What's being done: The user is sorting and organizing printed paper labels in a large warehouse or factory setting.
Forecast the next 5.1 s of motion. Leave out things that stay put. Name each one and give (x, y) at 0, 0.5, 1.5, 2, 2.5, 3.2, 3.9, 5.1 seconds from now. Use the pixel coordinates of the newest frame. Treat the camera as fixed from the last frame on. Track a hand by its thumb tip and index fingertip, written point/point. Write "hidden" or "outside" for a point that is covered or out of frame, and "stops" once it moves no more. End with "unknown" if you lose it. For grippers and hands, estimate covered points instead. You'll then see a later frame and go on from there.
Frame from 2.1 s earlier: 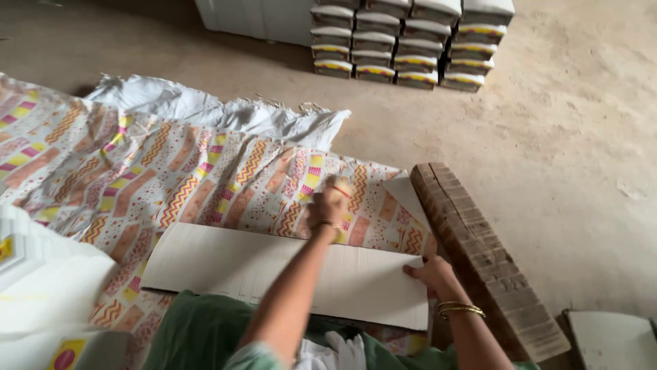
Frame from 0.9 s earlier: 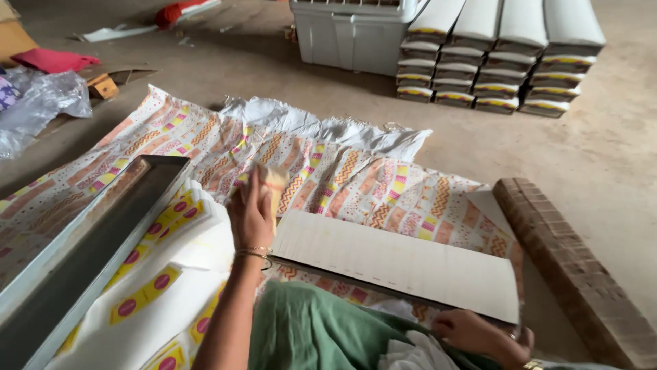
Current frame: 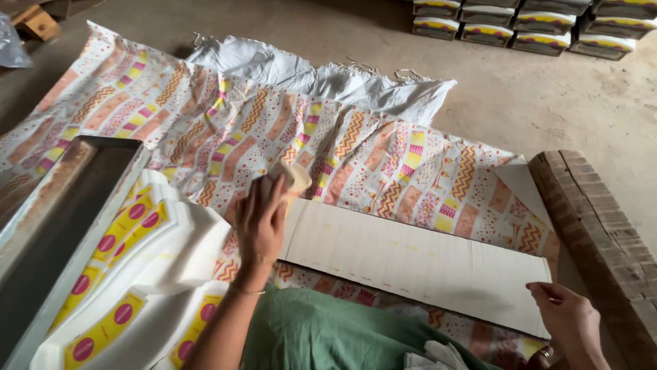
small rubber-banded paper bundle: (288, 185) (332, 218) (382, 241) (426, 226) (482, 265) (562, 290) (617, 267) (459, 210)
left hand: (293, 214)/(295, 198) (322, 219)/(331, 199) (370, 243)/(370, 216) (412, 233)/(414, 206) (456, 268)/(463, 248) (521, 296)/(540, 274) (579, 269)/(593, 250) (490, 229)/(491, 203)
right hand: (535, 290)/(536, 288) (537, 293)/(537, 290) (546, 289)/(586, 295) (607, 293)/(641, 284) (624, 289)/(644, 274) outside outside outside

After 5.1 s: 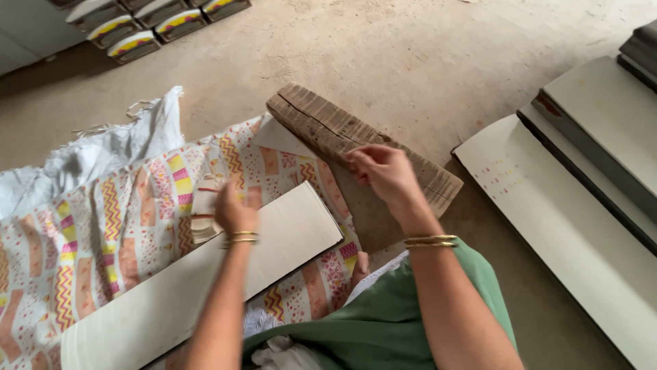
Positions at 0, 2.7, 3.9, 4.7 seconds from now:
small rubber-banded paper bundle: (208, 209) (213, 194) stops
long tray packed with white paper blanks: (200, 288) (337, 279) (575, 312) outside
right hand: (355, 150)/(349, 150) (629, 320)/outside outside outside

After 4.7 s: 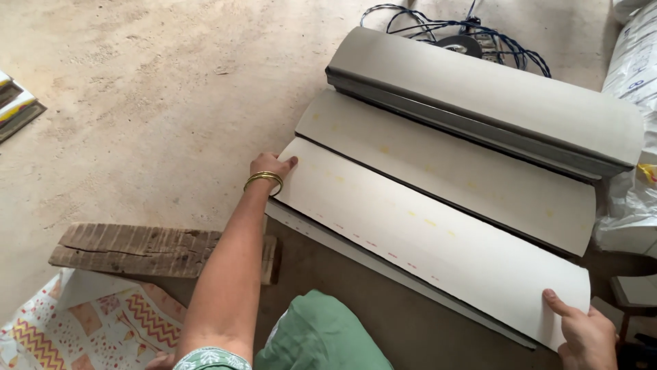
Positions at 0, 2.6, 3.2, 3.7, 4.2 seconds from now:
long tray packed with white paper blanks: (426, 242) outside hidden hidden hidden
long wooden block: (164, 253) (164, 253) (175, 253) (168, 261) (160, 271)
left hand: (297, 160)/(285, 164) outside outside unknown
right hand: (548, 294)/(560, 307) outside (206, 287)/(189, 257) unknown

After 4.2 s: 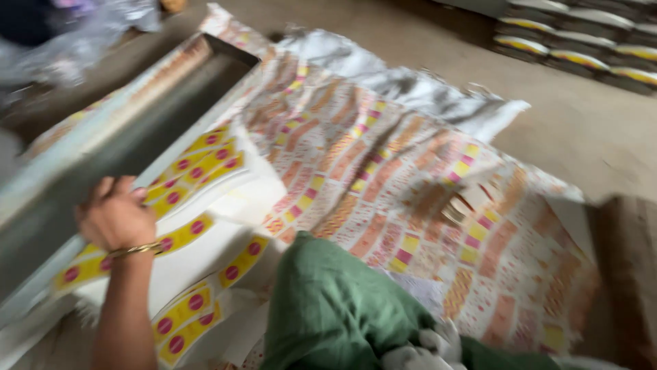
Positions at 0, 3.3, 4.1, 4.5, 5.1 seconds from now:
long wooden block: (631, 277) (96, 204) stops
long empty metal tray: (118, 164) (509, 262) stops
small stack of yellow and pink labels: hidden (162, 311) (175, 303) (154, 298) (344, 321)
left hand: (137, 194)/(132, 187) (215, 330)/(187, 282) (188, 304)/(180, 287) (170, 323)/(156, 288) (290, 322)/(293, 305)

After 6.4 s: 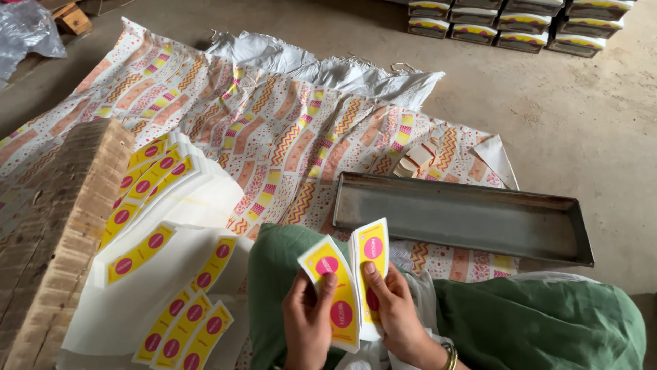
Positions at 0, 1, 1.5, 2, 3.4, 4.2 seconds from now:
small stack of yellow and pink labels: (351, 283) (415, 249) (375, 251) (288, 285) (276, 280) (300, 256)
left hand: (331, 275)/(333, 268) (207, 215)/(200, 206) (374, 242)/(360, 232) (297, 302)/(284, 260) unknown
right hand: (370, 266)/(357, 262) (422, 242)/(416, 247) (401, 249)/(373, 247) (307, 303)/(295, 266) (294, 280)/(273, 255) (342, 213)/(306, 210)

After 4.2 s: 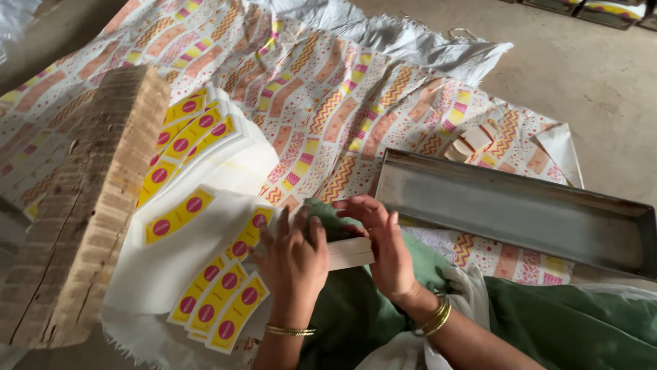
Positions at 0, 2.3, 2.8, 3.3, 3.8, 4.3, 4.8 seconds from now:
small rubber-banded paper bundle: (471, 142) (471, 142) (471, 142) (471, 142) (471, 142) (471, 142) (514, 102)
long empty metal tray: (518, 213) (518, 213) (490, 193) (506, 210) (539, 204) stops
small stack of yellow and pink labels: (337, 255) (328, 233) (526, 175) (492, 175) (473, 180) (554, 148) outside
left hand: (316, 222)/(303, 206) (303, 229)/(306, 203) (372, 158)/(358, 153) (379, 161)/(375, 157) (466, 170)/(451, 163) (464, 150)/(443, 128) (516, 121)/(507, 88)
right hand: (393, 216)/(348, 206) (374, 246)/(355, 237) (532, 188)/(538, 181) (496, 188)/(503, 183) (490, 192)/(493, 185) (573, 167)/(572, 164) outside

